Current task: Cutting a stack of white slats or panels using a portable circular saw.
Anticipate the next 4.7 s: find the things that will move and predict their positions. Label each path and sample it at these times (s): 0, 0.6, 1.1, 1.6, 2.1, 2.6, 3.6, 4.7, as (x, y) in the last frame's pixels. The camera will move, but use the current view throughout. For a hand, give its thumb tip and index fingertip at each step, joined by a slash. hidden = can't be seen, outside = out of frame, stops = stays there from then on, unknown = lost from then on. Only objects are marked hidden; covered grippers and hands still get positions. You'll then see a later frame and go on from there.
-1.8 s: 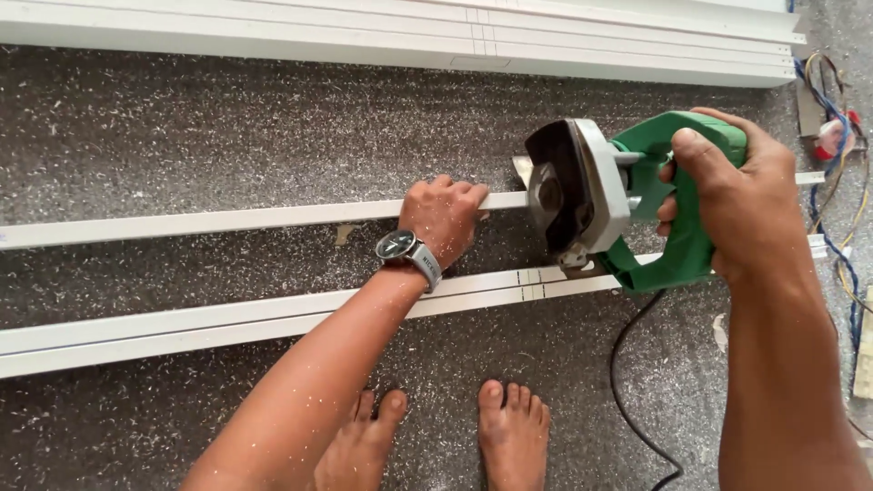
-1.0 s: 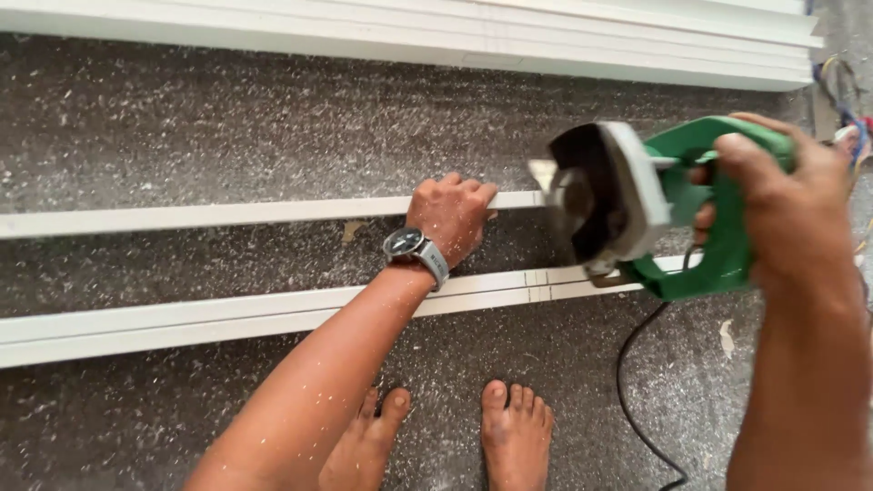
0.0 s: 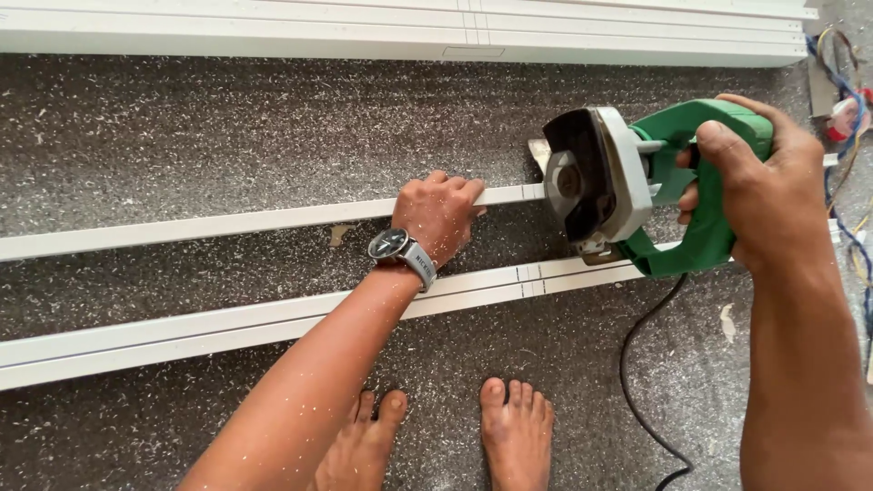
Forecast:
green circular saw: (647, 187) (674, 97) (661, 104) (642, 162) (628, 166) (584, 153) (611, 157) (606, 148)
white slat: (389, 207) (394, 239) (417, 251) stops
white slat: (409, 48) (409, 48) (409, 48) (386, 93) (365, 179) stops
left hand: (479, 208)/(470, 200) (476, 293)/(476, 208) (426, 94)/(416, 25) (410, 88)/(416, 75) (447, 172)/(441, 165) stops
right hand: (707, 130)/(716, 100) outside/(713, 13) (694, 10)/(682, 32) (691, 86)/(682, 101) (687, 82)/(681, 80) (624, 88)/(628, 73) (663, 82)/(662, 79) (656, 89)/(662, 69)

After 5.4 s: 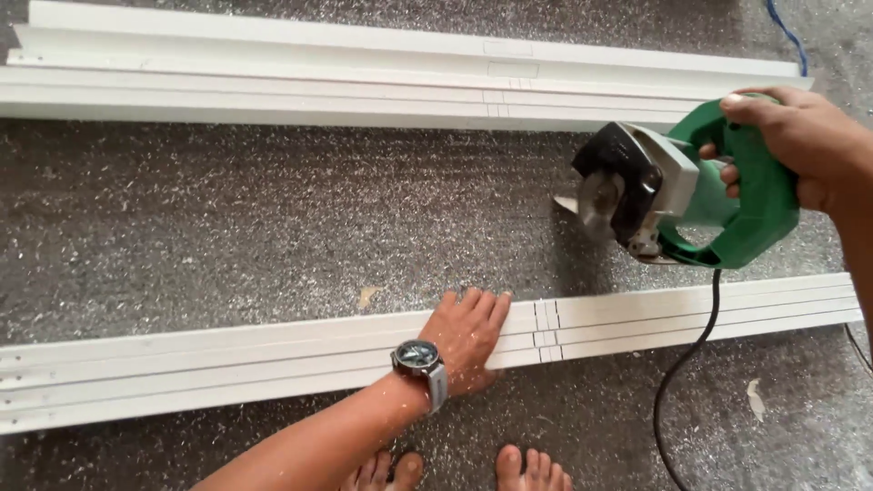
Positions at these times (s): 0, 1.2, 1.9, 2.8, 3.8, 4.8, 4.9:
green circular saw: (682, 187) (660, 270) (629, 251) (666, 259) (655, 251) (690, 163) (684, 156)
white slat: (416, 321) (469, 319) stops
white slat: (436, 115) (410, 265) (413, 267) (415, 268) (416, 268) (446, 291) (448, 295)
left hand: (494, 379)/(499, 293) (493, 261)/(479, 258) (496, 261)/(489, 256) (495, 261)/(488, 256) (495, 260)/(489, 255) (509, 373)/(502, 256) (510, 376)/(501, 262)
right hand: (731, 106)/(720, 108) (716, 200)/(706, 204) (670, 194)/(669, 186) (715, 199)/(717, 190) (700, 199)/(705, 182) (713, 78)/(709, 104) (702, 70)/(701, 102)

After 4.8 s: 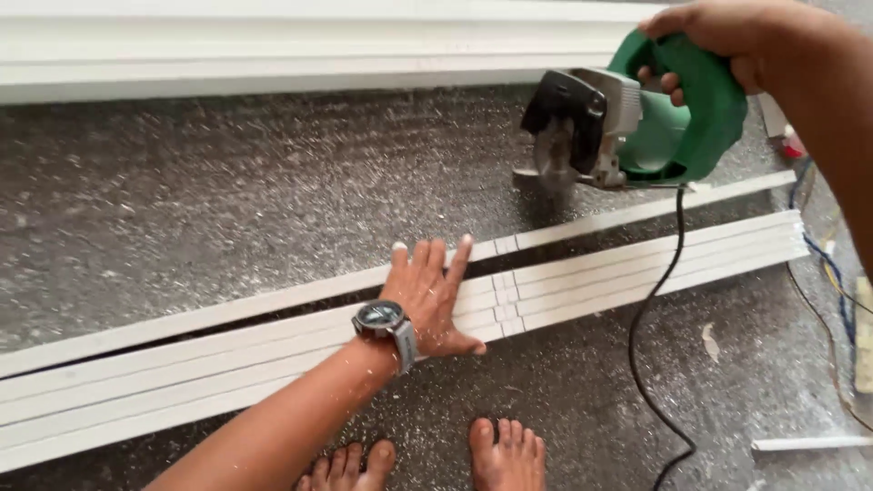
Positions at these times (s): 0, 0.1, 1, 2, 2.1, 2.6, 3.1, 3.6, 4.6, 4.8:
green circular saw: (630, 120) (624, 113) (613, 169) (578, 209) (575, 209) (575, 204) (608, 206) (595, 198) (604, 124) (596, 125)
white slat: (382, 78) (382, 78) (377, 98) (372, 234) (373, 236) (374, 236) (371, 237) (372, 237) (353, 279) (390, 272)
left hand: (475, 352)/(456, 235) (477, 355)/(456, 241) (362, 115)/(367, 98) (456, 227)/(451, 221) (456, 228)/(450, 224) (456, 228)/(450, 224) (455, 230)/(448, 225) (455, 230)/(448, 223) (462, 271)/(432, 267) (398, 160)/(393, 165)
right hand: (643, 30)/(642, 58) (632, 23)/(634, 57) (635, 83)/(627, 98) (608, 146)/(614, 133) (608, 146)/(613, 134) (604, 147)/(612, 132) (649, 145)/(651, 132) (630, 139)/(636, 122) (623, 37)/(622, 55) (610, 40)/(609, 61)

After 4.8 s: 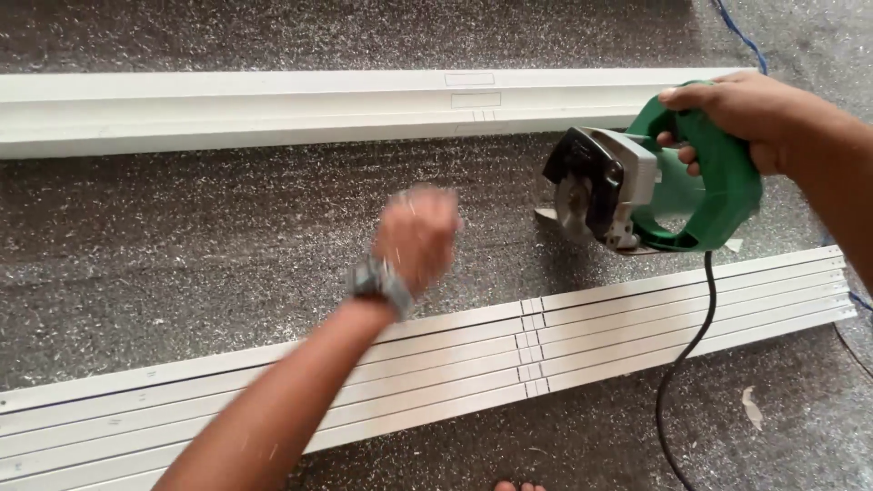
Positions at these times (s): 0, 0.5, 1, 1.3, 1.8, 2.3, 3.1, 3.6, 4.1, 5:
green circular saw: (649, 177) (690, 214) (629, 233) (606, 227) (606, 219) (607, 224) (627, 213) (629, 218) (623, 213) (647, 159)
white slat: (416, 124) (415, 171) (386, 265) (382, 267) (382, 265) (384, 266) (379, 267) (382, 271) (382, 268) (444, 315)
left hand: (448, 206)/(443, 209) (450, 171)/(447, 169) (464, 255)/(460, 241) (464, 254)/(461, 241) (466, 252)/(462, 240) (466, 254)/(462, 242) (465, 252)/(461, 239) (465, 255)/(461, 243) (465, 251)/(459, 240) (471, 277)/(449, 279)
right hand: (667, 97)/(665, 115) (744, 138)/(731, 157) (670, 166)/(683, 152) (644, 164)/(649, 153) (642, 161)/(652, 145) (649, 169)/(659, 148) (665, 151)/(666, 144) (672, 160)/(680, 146) (663, 155)/(666, 144) (684, 73)/(675, 84)

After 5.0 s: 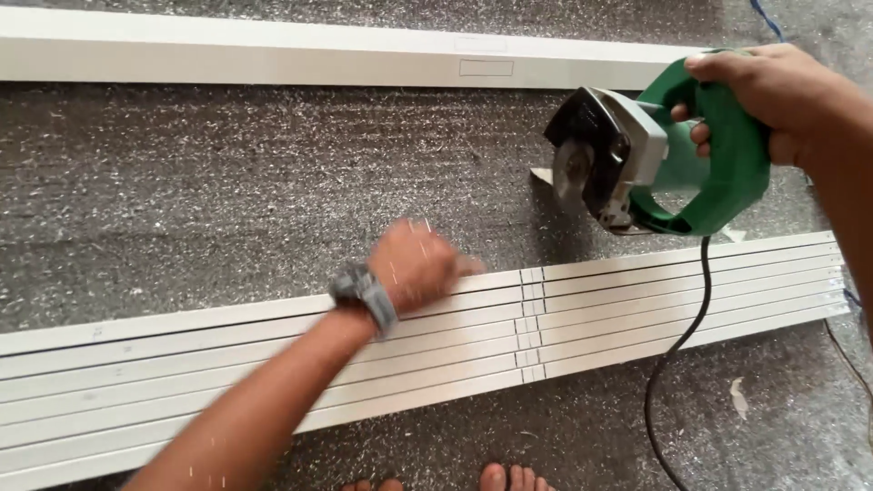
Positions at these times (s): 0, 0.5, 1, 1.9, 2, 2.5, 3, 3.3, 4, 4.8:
green circular saw: (655, 153) (658, 196) (657, 228) (614, 208) (614, 208) (616, 215) (608, 212) (648, 213) (636, 208) (685, 195)
white slat: (423, 67) (405, 110) (388, 235) (384, 232) (385, 231) (385, 232) (386, 230) (388, 231) (387, 232) (380, 275)
left hand: (473, 263)/(450, 266) (416, 105)/(418, 102) (466, 234)/(460, 220) (465, 232)/(460, 218) (465, 232)/(460, 219) (465, 230)/(460, 218) (464, 230)/(459, 218) (466, 227)/(460, 217) (467, 229)/(460, 219) (472, 266)/(458, 264)
right hand: (697, 66)/(686, 78) (708, 127)/(696, 141) (713, 152)/(708, 151) (654, 145)/(655, 143) (654, 145)/(657, 141) (660, 156)/(662, 144) (652, 155)/(653, 148) (695, 147)/(696, 140) (680, 148)/(683, 139) (755, 114)/(746, 124)

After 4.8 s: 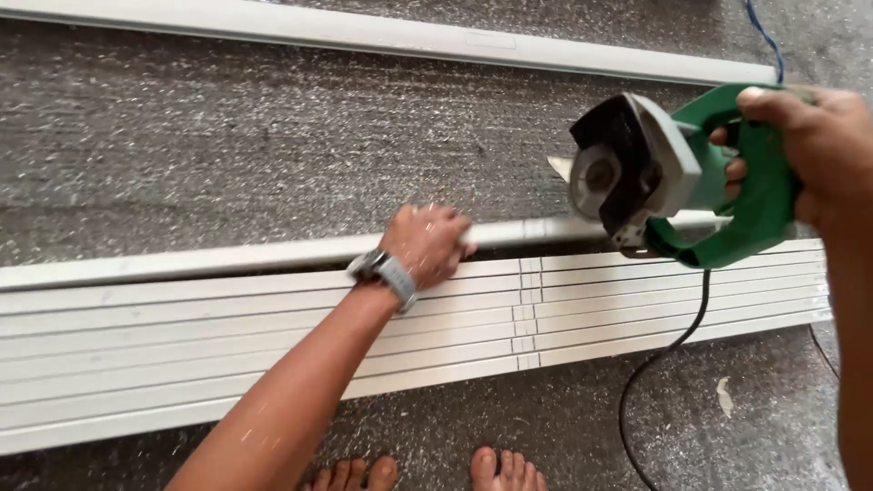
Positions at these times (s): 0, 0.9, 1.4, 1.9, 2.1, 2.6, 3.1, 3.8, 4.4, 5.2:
green circular saw: (682, 177) (654, 178) (671, 184) (653, 200) (662, 192) (689, 185) (648, 188) (632, 183) stops
white slat: (382, 245) (457, 253) stops
white slat: (423, 38) (437, 78) (398, 183) (386, 114) (418, 175) (419, 195) (401, 205) (392, 198) stops
left hand: (471, 244)/(458, 242) (423, 96)/(423, 62) (444, 176)/(431, 178) (302, 129)/(304, 110) (304, 181)/(310, 163) (349, 205)/(350, 191) (459, 200)/(469, 196) stops
right hand: (752, 97)/(742, 108) (702, 111)/(692, 121) (744, 99)/(725, 114) (741, 124)/(716, 110) (757, 113)/(725, 110) (783, 102)/(753, 118) (713, 108)/(703, 102) (687, 116)/(686, 106) (683, 113)/(682, 106) (681, 125)/(683, 112)

